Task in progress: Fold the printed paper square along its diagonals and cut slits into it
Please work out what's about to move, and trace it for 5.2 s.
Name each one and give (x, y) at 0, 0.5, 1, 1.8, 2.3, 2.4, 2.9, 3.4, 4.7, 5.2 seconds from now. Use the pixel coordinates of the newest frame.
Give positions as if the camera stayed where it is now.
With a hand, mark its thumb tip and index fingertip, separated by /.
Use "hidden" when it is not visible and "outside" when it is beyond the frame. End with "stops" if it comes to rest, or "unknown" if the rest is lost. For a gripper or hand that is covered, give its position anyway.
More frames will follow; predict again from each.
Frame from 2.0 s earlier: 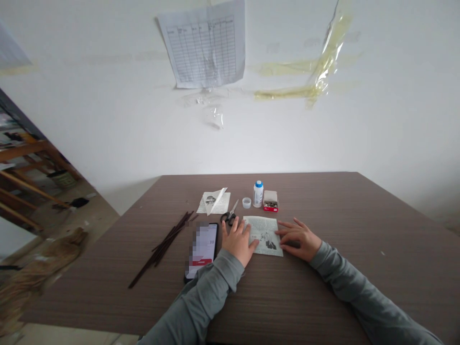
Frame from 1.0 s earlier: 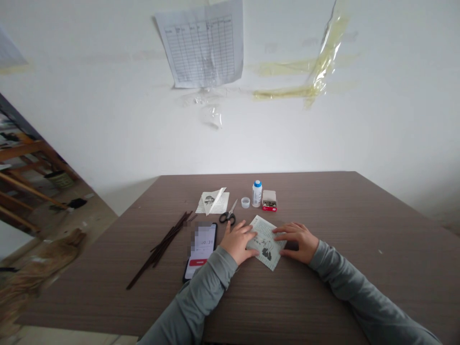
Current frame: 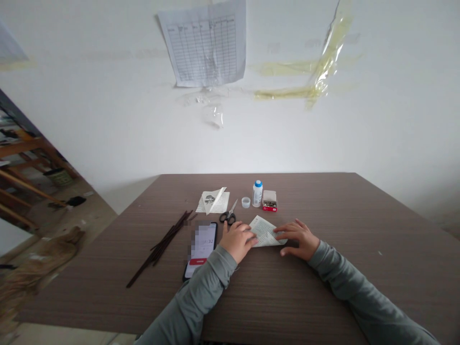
left hand: (254, 240)/(257, 241) (258, 238)/(256, 241) (247, 238)/(253, 222) (252, 238)/(256, 238) (251, 237)/(254, 237) (251, 237)/(254, 237) (251, 236)/(255, 237) (250, 236)/(254, 238) (257, 239)/(259, 229) (256, 238)/(258, 229)
right hand: (276, 246)/(273, 242) (277, 233)/(279, 238) (276, 233)/(273, 230) (277, 234)/(270, 232) (279, 232)/(271, 233) (279, 233)/(271, 234) (279, 234)/(270, 235) (279, 234)/(271, 235) (270, 235)/(271, 233) (270, 236)/(275, 230)

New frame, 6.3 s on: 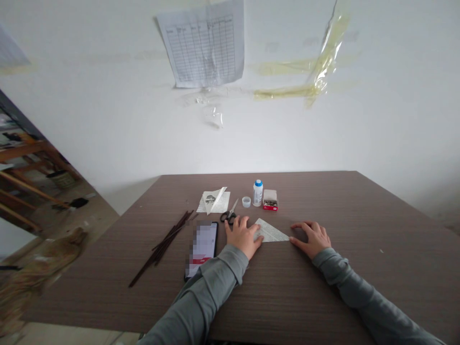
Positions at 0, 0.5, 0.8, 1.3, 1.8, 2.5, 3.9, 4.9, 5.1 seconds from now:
left hand: (259, 238)/(261, 229) (259, 238)/(261, 229) (259, 239)/(261, 229) (261, 240)/(260, 229) (258, 241)/(258, 232) (244, 241)/(249, 238) (255, 237)/(259, 228) (252, 238)/(254, 227) (248, 238)/(250, 226)
right hand: (293, 235)/(290, 228) (300, 237)/(289, 227) (289, 232)/(279, 228) (271, 235)/(265, 225) (271, 236)/(265, 225) (271, 236)/(265, 225) (270, 233)/(265, 222) (277, 233)/(271, 222) (282, 233)/(276, 222)

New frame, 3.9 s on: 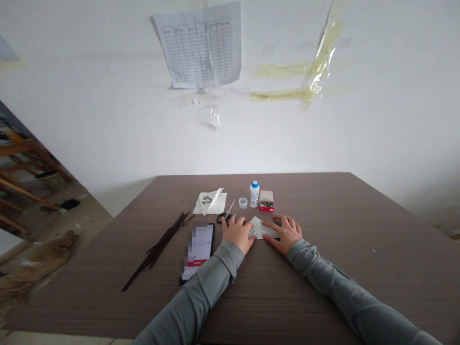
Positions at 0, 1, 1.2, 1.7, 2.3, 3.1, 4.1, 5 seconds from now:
left hand: (252, 238)/(255, 228) (248, 239)/(250, 228) (244, 239)/(246, 227) (233, 238)/(237, 228) (231, 237)/(236, 226) (237, 238)/(249, 232) (254, 239)/(255, 226) (236, 237)/(242, 229)
right hand: (266, 234)/(261, 223) (273, 234)/(268, 223) (278, 233)/(272, 223) (287, 233)/(276, 226) (288, 234)/(275, 227) (273, 234)/(264, 229) (269, 236)/(263, 228) (286, 238)/(277, 230)

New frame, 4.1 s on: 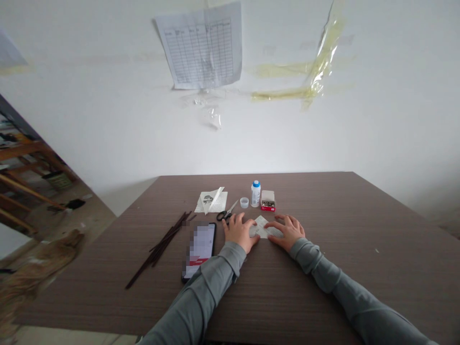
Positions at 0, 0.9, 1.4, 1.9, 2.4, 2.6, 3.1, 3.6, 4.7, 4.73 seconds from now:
left hand: (256, 239)/(256, 226) (238, 236)/(244, 229) (234, 235)/(245, 222) (255, 238)/(257, 232) (262, 238)/(258, 232) (259, 238)/(257, 231) (252, 239)/(251, 232) (242, 238)/(243, 232) (244, 235)/(250, 228) (244, 235)/(250, 228)
right hand: (271, 235)/(265, 228) (288, 238)/(279, 230) (289, 238)/(278, 230) (270, 235)/(275, 231) (267, 235)/(274, 231) (267, 235)/(274, 230) (277, 234)/(276, 228) (284, 235)/(280, 228) (281, 233)/(276, 227) (281, 233)/(276, 227)

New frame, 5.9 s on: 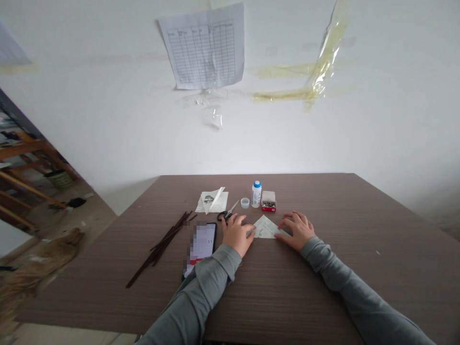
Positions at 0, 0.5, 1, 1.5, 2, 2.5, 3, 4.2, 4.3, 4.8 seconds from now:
left hand: (249, 233)/(256, 231) (262, 238)/(258, 232) (253, 238)/(252, 229) (241, 237)/(243, 230) (238, 237)/(241, 229) (245, 236)/(250, 227) (246, 235)/(250, 228) (245, 236)/(250, 231) stops
right hand: (275, 234)/(276, 230) (268, 234)/(274, 229) (277, 236)/(274, 228) (285, 236)/(276, 226) (291, 238)/(279, 226) (287, 233)/(274, 224) (280, 231)/(273, 225) stops

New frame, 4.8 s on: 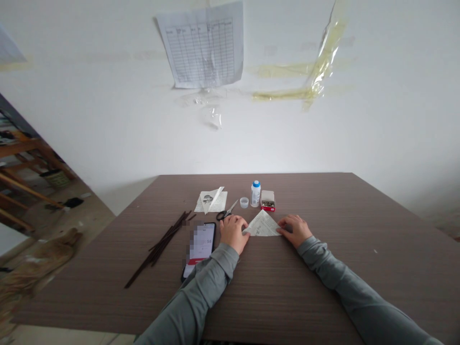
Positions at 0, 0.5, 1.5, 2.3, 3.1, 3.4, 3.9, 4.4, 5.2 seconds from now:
printed paper square: (262, 225) (263, 225) (263, 226) (264, 234) (263, 228) stops
left hand: (244, 235)/(248, 231) (245, 235)/(249, 232) (246, 236)/(248, 232) (246, 231)/(249, 231) (257, 240)/(262, 228) (256, 240)/(262, 226) (255, 240)/(254, 224) (255, 241)/(252, 223) (230, 222)/(230, 212)

